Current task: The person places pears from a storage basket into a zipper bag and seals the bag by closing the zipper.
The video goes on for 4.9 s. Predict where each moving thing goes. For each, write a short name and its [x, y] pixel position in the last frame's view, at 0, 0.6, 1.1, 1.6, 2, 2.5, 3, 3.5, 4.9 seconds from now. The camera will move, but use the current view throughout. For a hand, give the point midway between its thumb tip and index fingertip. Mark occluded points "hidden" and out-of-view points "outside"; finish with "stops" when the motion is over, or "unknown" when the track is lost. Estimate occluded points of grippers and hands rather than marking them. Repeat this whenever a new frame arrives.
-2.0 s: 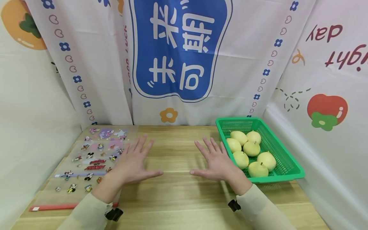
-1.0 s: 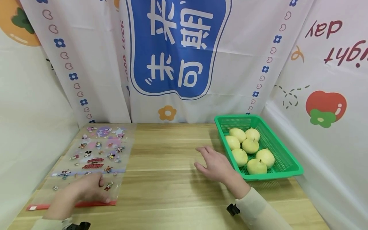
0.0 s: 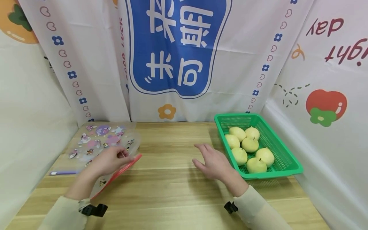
clear cartoon-print bag with red zipper: [112, 167] [148, 167] [167, 160] [168, 159] [168, 155] [168, 141] [170, 146] stops
left hand: [127, 160] [155, 138] [166, 129] [176, 132] [172, 131] [155, 123] [160, 125] [167, 120] [167, 119]
right hand: [189, 152] [181, 150] [173, 149] [175, 144] [179, 136] [198, 130] [196, 130] [193, 130] [236, 145]

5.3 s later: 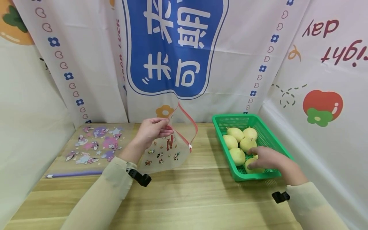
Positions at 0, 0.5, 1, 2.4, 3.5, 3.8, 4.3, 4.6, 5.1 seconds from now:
yellow pear: [254, 166] [253, 166] [252, 166] [249, 131] [207, 115] [191, 113] [178, 118] [178, 121] [177, 126]
right hand: [242, 161] [243, 165] [244, 165] [243, 126] [203, 110] [188, 110] [173, 115] [171, 118] [168, 128]

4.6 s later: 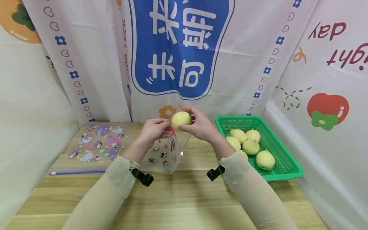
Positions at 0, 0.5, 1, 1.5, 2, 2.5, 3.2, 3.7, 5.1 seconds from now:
yellow pear: [182, 121] [181, 126] [172, 135] [166, 144] stops
right hand: [175, 119] [171, 128] [169, 132] [170, 130] [178, 131] [199, 128] [224, 136] [231, 146] [234, 158]

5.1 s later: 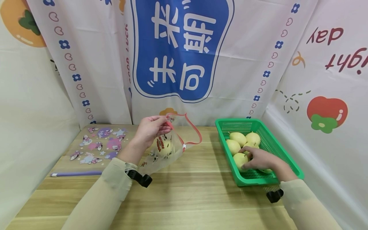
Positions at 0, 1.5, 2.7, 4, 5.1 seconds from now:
yellow pear: [164, 147] [164, 148] [165, 148] [163, 149] [158, 159]
yellow pear: [241, 161] [238, 126] [202, 119] [180, 135] [167, 146]
right hand: [234, 161] [233, 122] [197, 116] [174, 134] [175, 138]

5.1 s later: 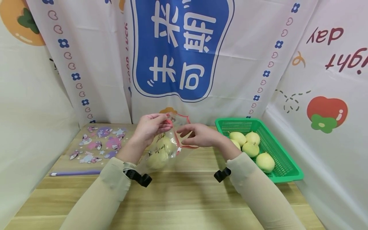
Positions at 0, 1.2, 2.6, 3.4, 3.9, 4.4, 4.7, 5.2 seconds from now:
yellow pear: [265, 162] [265, 162] [265, 163] [264, 164] [265, 161] [263, 140] [256, 130] [239, 117]
right hand: [175, 138] [223, 134] [255, 155] [255, 161] [257, 157] [255, 137] [249, 126] [233, 116]

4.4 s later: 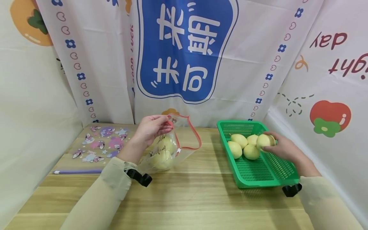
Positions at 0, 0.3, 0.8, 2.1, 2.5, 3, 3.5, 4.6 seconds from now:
yellow pear: [266, 142] [259, 132] [242, 119] [183, 126] [180, 139] [175, 141] [177, 153] [177, 155]
right hand: [257, 140] [252, 128] [235, 118] [178, 128] [172, 139] [170, 139] [174, 134] [230, 125]

